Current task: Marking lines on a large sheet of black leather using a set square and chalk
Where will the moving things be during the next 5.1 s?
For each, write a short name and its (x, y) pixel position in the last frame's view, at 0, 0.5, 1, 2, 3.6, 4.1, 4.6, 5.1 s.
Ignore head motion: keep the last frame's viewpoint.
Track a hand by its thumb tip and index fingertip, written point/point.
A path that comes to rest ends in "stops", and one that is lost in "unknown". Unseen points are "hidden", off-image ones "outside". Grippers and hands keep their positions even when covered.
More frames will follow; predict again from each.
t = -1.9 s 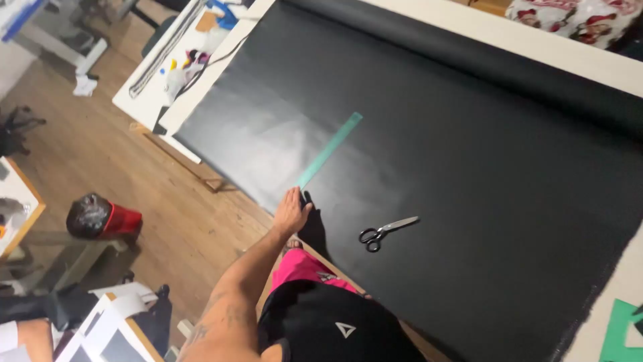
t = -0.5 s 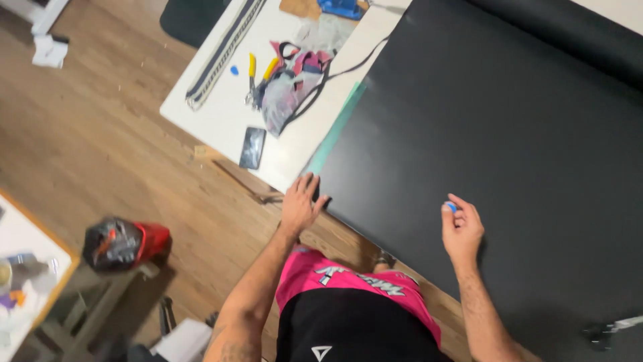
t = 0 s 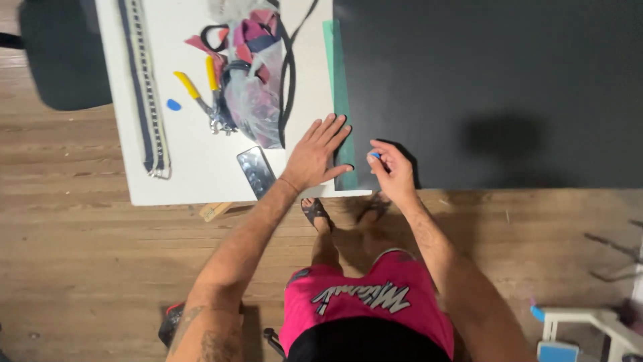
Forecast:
green transparent ruler: (340, 106) (332, 113) (328, 120) (325, 104) (321, 111) (321, 106) (329, 100) (326, 97)
blue tailor's chalk: (375, 156) (379, 150) (380, 150) (381, 150) hidden hidden hidden (342, 12)
left hand: (355, 169)/(351, 125) (338, 172)/(340, 126) (333, 169)/(334, 127) (331, 174)/(334, 126) (329, 140)/(327, 129) (325, 76)/(315, 67) (345, 71)/(336, 42) (338, 66)/(334, 37)

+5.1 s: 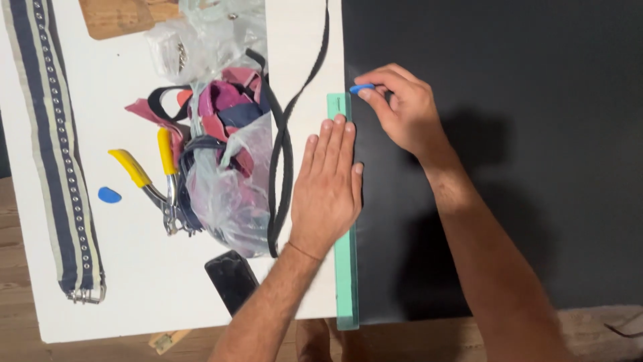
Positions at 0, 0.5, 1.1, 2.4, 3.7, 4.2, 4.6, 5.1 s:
green transparent ruler: (344, 209) (344, 205) (346, 210) (343, 210) (401, 202) (413, 208) (422, 214) (423, 209)
blue tailor's chalk: (362, 88) (361, 94) (483, 114) (375, 93) (480, 118) (474, 104) (468, 91) (461, 75)
left hand: (360, 164)/(352, 124) (362, 163)/(352, 123) (363, 164)/(355, 125) (361, 165)/(351, 124) (431, 162)/(415, 125) unknown
right hand: (359, 91)/(354, 83) (360, 95)/(355, 90) (489, 118)/(489, 109) (369, 94)/(365, 87) (486, 121)/(486, 114) unknown

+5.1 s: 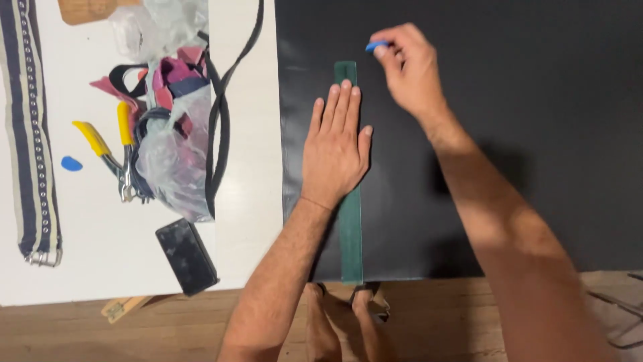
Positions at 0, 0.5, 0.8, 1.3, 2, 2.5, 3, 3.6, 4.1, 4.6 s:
green transparent ruler: (349, 171) (348, 172) (346, 169) (348, 167) (357, 161) (421, 166) (426, 170) stops
blue tailor's chalk: (377, 45) (363, 61) (361, 62) (364, 60) (537, 94) (534, 99) (501, 81) (459, 58) (443, 60) (444, 63)
left hand: (369, 128)/(357, 90) (366, 126)/(356, 90) (364, 125)/(354, 87) (366, 127)/(356, 89) (385, 127)/(365, 88) (443, 121)/(427, 87) (455, 122)/(433, 92) (449, 124)/(440, 87) stops
right hand: (383, 49)/(374, 44) (365, 62)/(358, 57) (366, 61)/(359, 59) (370, 60)/(363, 59) (538, 97)/(533, 94) (539, 98)/(538, 100) (530, 93)/(549, 120) (461, 60)/(455, 57) (447, 60)/(440, 57) (454, 59)/(445, 58)

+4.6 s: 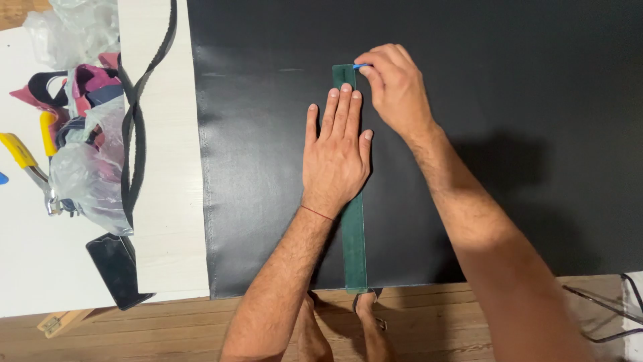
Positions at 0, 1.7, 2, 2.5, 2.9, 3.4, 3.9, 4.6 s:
green transparent ruler: (350, 177) (461, 176) (465, 176) (461, 174) (465, 171) (465, 174) (463, 173) (477, 166)
blue tailor's chalk: (362, 66) hidden hidden hidden (490, 59) (481, 63) (480, 63) outside
left hand: (369, 130)/(358, 92) (502, 122)/(473, 96) (505, 123)/(475, 91) (499, 127)/(475, 88) (499, 130)/(479, 88) (497, 129)/(478, 88) (495, 131)/(477, 89) (514, 130)/(488, 91)

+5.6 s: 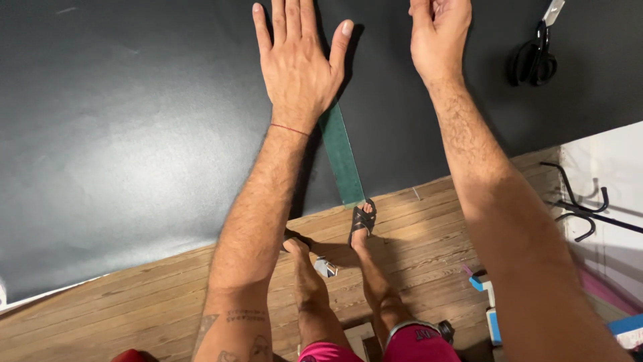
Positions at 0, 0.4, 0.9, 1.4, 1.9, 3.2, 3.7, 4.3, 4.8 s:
green transparent ruler: (323, 96) (321, 84) (319, 87) (320, 88) (322, 86) (449, 67) (453, 55) (449, 54) (448, 52)
black-handled scissors: (543, 32) (543, 32) (543, 32) (543, 32) (543, 32) hidden outside outside outside
left hand: (350, 23)/outside (338, 25)/outside (329, 27)/outside (329, 28)/outside (331, 28)/outside outside outside outside outside
right hand: outside/(421, 11) outside outside outside outside unknown

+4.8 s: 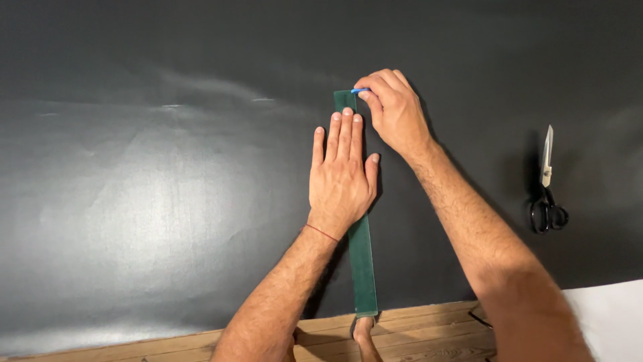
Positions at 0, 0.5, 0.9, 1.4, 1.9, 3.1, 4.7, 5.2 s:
green transparent ruler: (355, 200) (355, 200) (354, 200) (358, 203) (432, 185) (445, 193) (531, 184) (543, 190)
blue tailor's chalk: (361, 90) (370, 89) (360, 92) (518, 146) (617, 137) (452, 85) outside hidden
black-handled scissors: (547, 187) (547, 187) (547, 187) (578, 190) outside outside outside hidden
left hand: (378, 155)/(358, 116) (374, 155)/(356, 116) (375, 155)/(357, 116) (383, 160)/(363, 120) (455, 148)/(441, 112) (474, 151)/(448, 110) (566, 144)/(541, 108) (580, 138)/(550, 102)
right hand: (361, 90)/(357, 87) (375, 87)/(368, 87) (366, 89)/(359, 89) (515, 148)/(518, 140) (622, 140)/(617, 136) (455, 86)/(450, 78) outside unknown

